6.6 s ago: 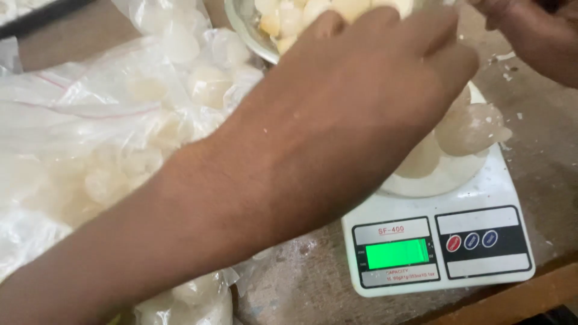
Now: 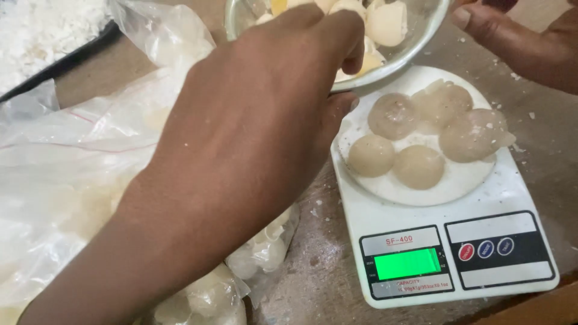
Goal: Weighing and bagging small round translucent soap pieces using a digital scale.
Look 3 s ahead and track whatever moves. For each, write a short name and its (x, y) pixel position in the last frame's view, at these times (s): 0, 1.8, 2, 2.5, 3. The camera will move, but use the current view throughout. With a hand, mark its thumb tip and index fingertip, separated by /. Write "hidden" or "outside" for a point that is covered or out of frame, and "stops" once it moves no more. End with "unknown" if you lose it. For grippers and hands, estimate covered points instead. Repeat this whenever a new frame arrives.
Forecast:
left hand: (356, 99)/(342, 53) (413, 133)/(426, 95) (420, 124)/(425, 104) (338, 104)/(340, 98) (430, 146)/(419, 112)
right hand: (460, 26)/(457, 16) outside outside (489, 1)/outside (511, 108)/(516, 81)

